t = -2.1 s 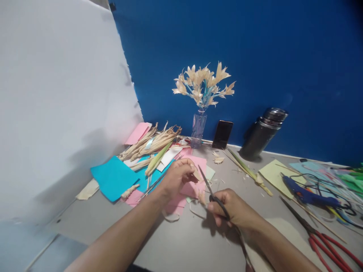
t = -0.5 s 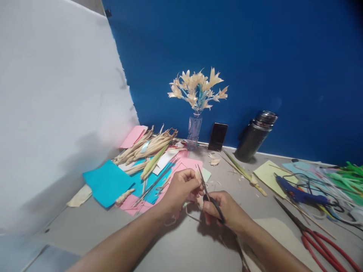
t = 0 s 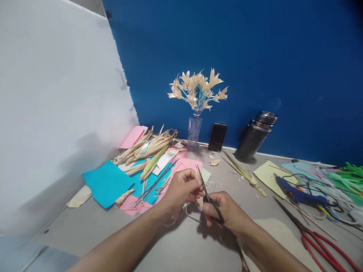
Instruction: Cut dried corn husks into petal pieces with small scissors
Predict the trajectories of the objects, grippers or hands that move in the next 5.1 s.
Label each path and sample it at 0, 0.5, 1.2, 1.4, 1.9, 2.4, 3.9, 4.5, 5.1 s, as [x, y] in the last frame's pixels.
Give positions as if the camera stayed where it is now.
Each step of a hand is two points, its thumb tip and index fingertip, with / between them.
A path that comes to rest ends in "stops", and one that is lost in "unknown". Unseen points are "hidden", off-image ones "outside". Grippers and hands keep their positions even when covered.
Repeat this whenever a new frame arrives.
small black-handled scissors: [207, 196] [207, 197] [207, 198] [207, 198] [206, 197] [206, 198] [233, 182] [234, 176] [234, 181]
small corn husk petal piece: [199, 181] [199, 183] [199, 183] [199, 183] [198, 184] [198, 185] [214, 193] [218, 193] [220, 201]
left hand: [201, 186]/[199, 186] [199, 178]/[195, 181] [200, 179]/[195, 181] [200, 179]/[195, 181] [198, 180]/[195, 183] [198, 181]/[196, 183] [213, 196]/[214, 207] [217, 196]/[209, 198] [221, 203]/[211, 203]
right hand: [200, 205]/[208, 217] [201, 207]/[210, 221] [201, 209]/[212, 222] [201, 209]/[212, 223] [203, 206]/[211, 224] [201, 209]/[210, 223] [217, 195]/[219, 188] [223, 189]/[221, 182] [225, 197]/[224, 194]

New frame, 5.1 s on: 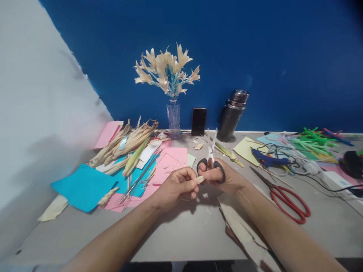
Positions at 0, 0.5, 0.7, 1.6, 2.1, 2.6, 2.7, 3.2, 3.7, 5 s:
small black-handled scissors: [211, 159] [210, 159] [213, 155] [235, 139] [226, 142] [195, 178] [195, 176] [197, 180] [197, 177] [188, 170]
small corn husk petal piece: [200, 180] [199, 177] [199, 174] [191, 162] [200, 139] hidden hidden hidden hidden hidden
left hand: [200, 182]/[193, 183] [199, 180]/[192, 183] [198, 179]/[191, 182] [192, 164]/[187, 164] [203, 143]/[199, 142] [216, 203]/[205, 169] [216, 204]/[203, 168] [212, 198]/[207, 170] [212, 193]/[205, 167] [196, 176]/[194, 165]
right hand: [203, 176]/[204, 173] [201, 178]/[201, 172] [207, 169]/[203, 166] [224, 143]/[224, 148] [217, 148]/[217, 151] [194, 191]/[198, 190] [194, 189]/[197, 189] [196, 189]/[194, 191] [195, 185]/[194, 187] [195, 176]/[193, 171]

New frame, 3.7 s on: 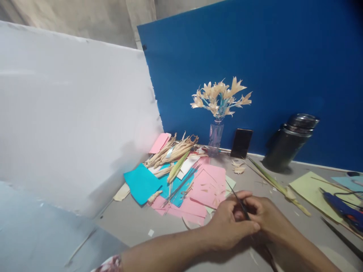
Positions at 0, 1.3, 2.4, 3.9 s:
small black-handled scissors: [241, 205] [231, 193] [251, 193] hidden
bunch of dried corn husks: [180, 149] [180, 149] hidden [235, 193]
left hand: [267, 234]/[255, 197] [244, 205]/[239, 190] unknown
right hand: [239, 214]/[236, 216] [239, 203]/[236, 196] [261, 198]/[263, 203] [253, 204]/[246, 195]

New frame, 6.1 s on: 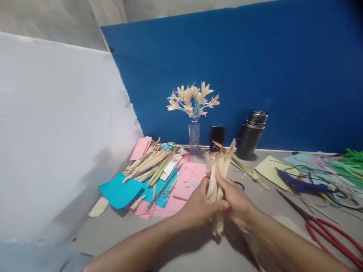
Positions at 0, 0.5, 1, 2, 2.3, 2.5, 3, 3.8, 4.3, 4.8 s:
bunch of dried corn husks: [218, 185] [179, 161] [150, 142] [151, 156] stops
broad dried corn husk leaf: hidden [213, 193] [215, 189] [212, 188] [211, 192] [212, 192] [216, 185] [215, 209] [212, 204] [215, 204]
right hand: [215, 173]/[206, 176] [211, 182]/[214, 185] [216, 175]/[214, 177] [212, 184]/[219, 186] [214, 188]/[214, 185] [214, 185]/[213, 182] [218, 176]/[221, 185] [211, 180]/[215, 190] [212, 181]/[216, 190] [212, 180]/[215, 186]

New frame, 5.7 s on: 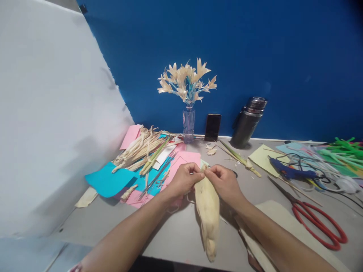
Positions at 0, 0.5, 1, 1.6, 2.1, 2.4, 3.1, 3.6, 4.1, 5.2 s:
broad dried corn husk leaf: [207, 208] [207, 207] [201, 197] [208, 172] [206, 174] [201, 173] [200, 177] [206, 177] [208, 181] [203, 191]
left hand: [206, 175]/[199, 177] [203, 169]/[197, 171] [192, 160]/[191, 164] [209, 177]/[203, 178] [202, 171]/[199, 176] [199, 167]/[193, 175] [195, 163]/[192, 167] [201, 162]/[200, 166] [204, 165]/[202, 176] [198, 159]/[198, 170]
right hand: [205, 171]/[210, 179] [204, 174]/[208, 180] [200, 178]/[204, 183] [214, 163]/[219, 174] [211, 168]/[217, 176] [210, 171]/[214, 178] [208, 174]/[215, 181] [212, 172]/[211, 170] [214, 161]/[214, 161] [210, 168]/[214, 181]

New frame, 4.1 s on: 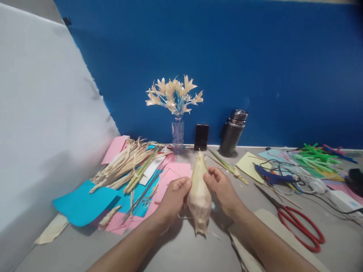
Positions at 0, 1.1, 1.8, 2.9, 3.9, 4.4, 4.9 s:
broad dried corn husk leaf: [200, 195] [194, 207] [193, 222] [203, 228] [205, 216] [203, 210] [186, 189]
torn corn husk strip: hidden hidden hidden hidden hidden [182, 201] [47, 234]
left hand: [195, 178]/[193, 190] [189, 172]/[189, 184] [194, 176]/[195, 191] [202, 193]/[195, 199] [202, 187]/[198, 192] [177, 167]/[173, 180] [36, 174]/[17, 191]
right hand: [204, 174]/[205, 173] [201, 181]/[206, 194] [200, 182]/[205, 195] [202, 196]/[198, 190] [202, 186]/[200, 182] [209, 175]/[208, 178] [183, 156]/[182, 157]

